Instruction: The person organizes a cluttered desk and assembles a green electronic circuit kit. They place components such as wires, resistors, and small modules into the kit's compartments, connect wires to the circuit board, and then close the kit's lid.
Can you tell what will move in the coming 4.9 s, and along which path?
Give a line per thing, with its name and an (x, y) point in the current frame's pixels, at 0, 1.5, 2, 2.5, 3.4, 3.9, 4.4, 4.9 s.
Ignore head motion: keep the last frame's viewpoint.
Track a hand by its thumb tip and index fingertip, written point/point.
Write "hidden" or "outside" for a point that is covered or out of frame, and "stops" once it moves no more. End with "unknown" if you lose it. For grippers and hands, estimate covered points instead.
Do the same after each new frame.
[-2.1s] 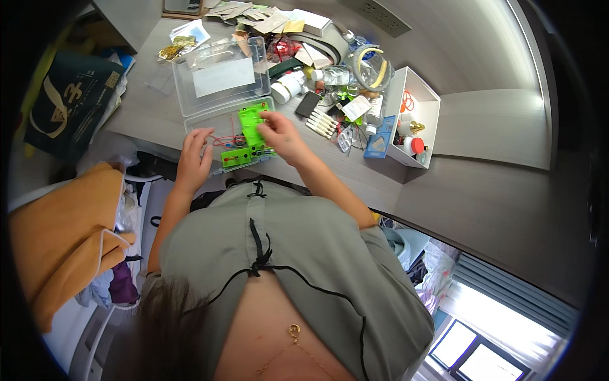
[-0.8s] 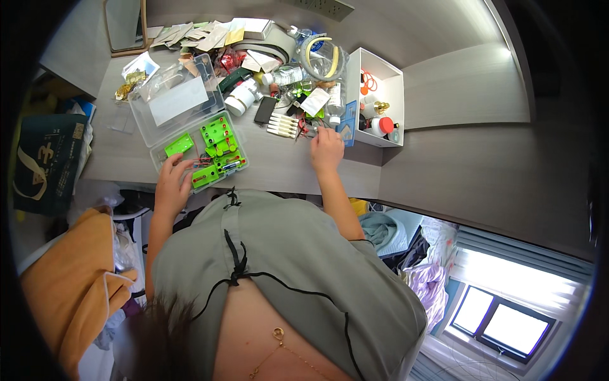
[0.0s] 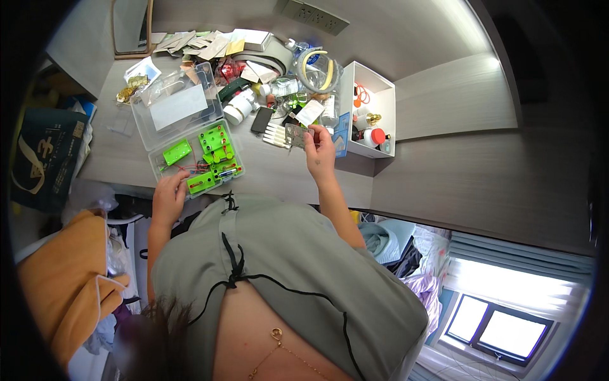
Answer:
flat black rectangular box: (262, 119) (262, 119) (260, 118) (267, 115) (189, 159) (191, 166) stops
strip of white vials: (276, 135) (276, 135) (276, 135) (276, 135) (275, 133) (271, 155) stops
left hand: (185, 183)/(187, 174) (176, 191)/(179, 180) (181, 185)/(184, 176) (194, 187)/(194, 172) (185, 166)/(182, 149) (191, 176)/(193, 159) (191, 182)/(193, 168) (188, 181)/(191, 168)

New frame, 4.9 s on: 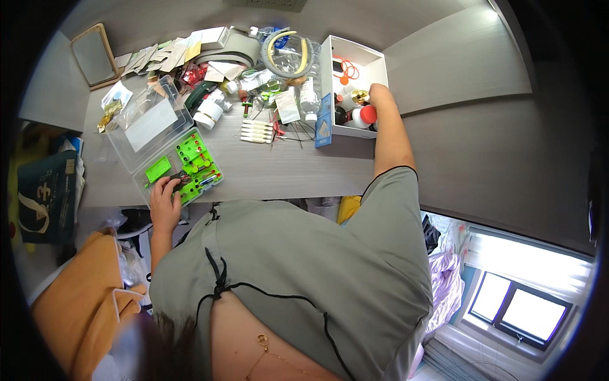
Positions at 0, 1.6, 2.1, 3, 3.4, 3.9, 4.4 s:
flat black rectangular box: (177, 181) hidden hidden (167, 185) (167, 189) (167, 194) (169, 188)
black lead wire: hidden hidden hidden hidden (310, 130) (294, 126) (288, 129)
left hand: (176, 194)/(177, 181) (179, 190)/(179, 186) (175, 192)/(178, 186) (162, 191)/(161, 181) (177, 180)/(174, 171) (156, 177)/(150, 186) (156, 181)/(153, 183)
right hand: (372, 95)/(371, 93) (255, 142)/(251, 134) (250, 131)/(250, 128) (197, 164)/(189, 159) (280, 132)/(282, 127) (292, 136)/(296, 133) (291, 137)/(294, 136)

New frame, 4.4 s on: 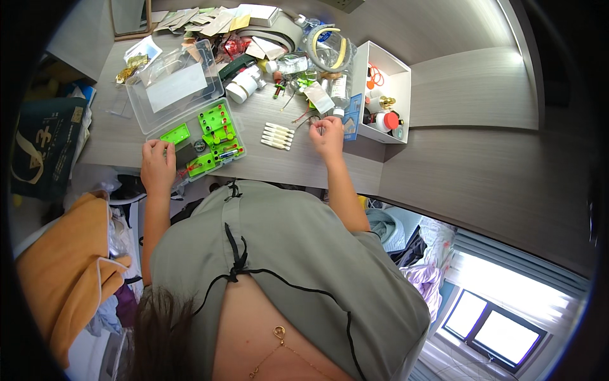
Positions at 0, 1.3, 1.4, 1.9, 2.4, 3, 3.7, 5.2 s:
black lead wire: (312, 119) (241, 137) (242, 127) (241, 132) (205, 148) (214, 132) (246, 136) (200, 127)
red and blue horseshoe magnet: (290, 125) (290, 125) (290, 125) (290, 125) (290, 125) (290, 125) (293, 123) (195, 139)
left hand: (170, 145)/(165, 147) (181, 156)/(181, 147) (194, 155)/(194, 144) (223, 150)/(222, 143) (207, 152)/(209, 133) (191, 148)/(188, 134) (226, 150)/(227, 146) (200, 162)/(200, 143)
right hand: (313, 127)/(316, 127) (220, 168)/(216, 162) (224, 167)/(224, 163) (250, 133)/(251, 125) (213, 151)/(207, 145) (223, 132)/(222, 122) (292, 133)/(293, 127) (309, 125)/(324, 116)

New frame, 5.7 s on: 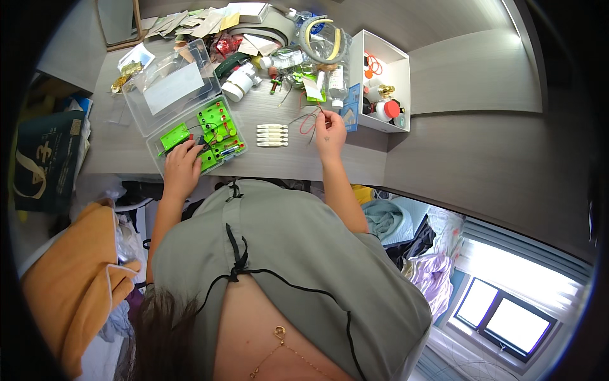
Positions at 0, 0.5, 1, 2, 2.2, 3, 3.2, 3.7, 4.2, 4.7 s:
red and black lead wires: (314, 118) (215, 123) (197, 133) (202, 135) (195, 135) stops
looped red lead wire: (307, 125) (307, 125) (307, 125) (340, 115) (257, 112) (205, 143) (205, 142) (192, 145) stops
small white paper packet: (313, 89) (287, 121) stops
small green and red component: (275, 85) (275, 85) (275, 85) (275, 85) (275, 85) (275, 85) (275, 85) (262, 91) (200, 137) hidden
left hand: (198, 160)/(199, 147) (174, 154)/(173, 137) (178, 162)/(174, 144) (199, 149)/(196, 131) (180, 149)/(174, 133) (201, 157)/(199, 138) (203, 157)/(202, 139) (179, 161)/(175, 145) (187, 158)/(184, 138) (208, 153)/(199, 130)
right hand: (320, 114)/(321, 114) (237, 121)/(236, 116) (257, 120)/(258, 108) (338, 118)/(342, 118) (273, 115)/(277, 113) (282, 117)/(285, 114) (283, 103)/(289, 100) (267, 105)/(269, 102) (212, 140)/(212, 132) (286, 102)/(292, 104)

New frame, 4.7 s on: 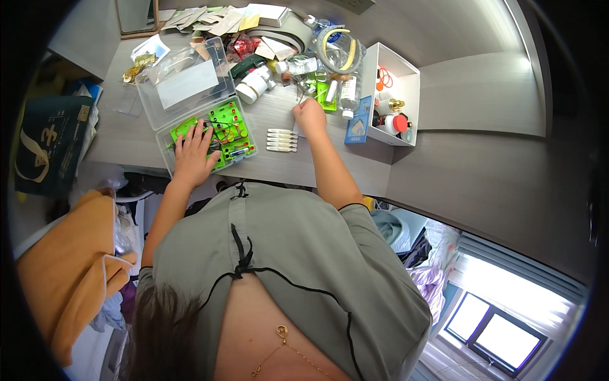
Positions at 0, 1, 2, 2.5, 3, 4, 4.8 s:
clear bag of green parts: (307, 89) (312, 95) (183, 157) (198, 151) stops
shiny silver metal clip: hidden hidden (306, 85) (306, 85) (308, 83) (417, 71) hidden
left hand: (215, 152)/(209, 128) (190, 159)/(185, 143) (175, 165)/(168, 150) (204, 163)/(205, 143) (203, 162)/(203, 139) (190, 166)/(186, 146) unknown
right hand: (297, 107)/(302, 110) (329, 90)/(328, 99) (200, 145)/(202, 155) (233, 138)/(232, 137) (308, 88)/(309, 74) (416, 81)/(426, 78) (407, 77)/(411, 73)

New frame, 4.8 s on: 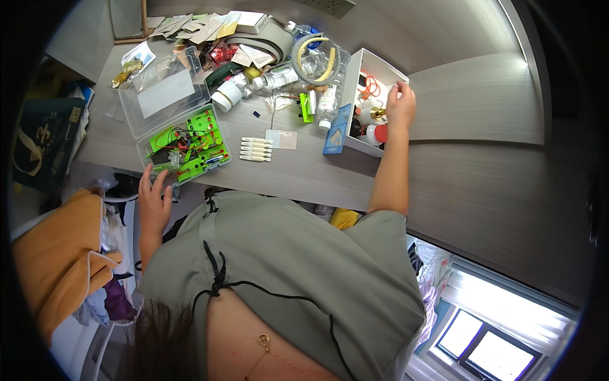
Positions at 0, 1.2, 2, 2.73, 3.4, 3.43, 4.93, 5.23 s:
green module with white tube: (307, 106) (296, 111) (177, 137) (179, 132) (183, 132) (181, 133) stops
right hand: (394, 86)/(399, 82) (307, 109)/(301, 107) (196, 154)/(189, 146) (281, 124)/(281, 113) (297, 112)/(296, 109) (299, 110)/(298, 107) (260, 115)/(265, 111) (274, 120)/(278, 122)

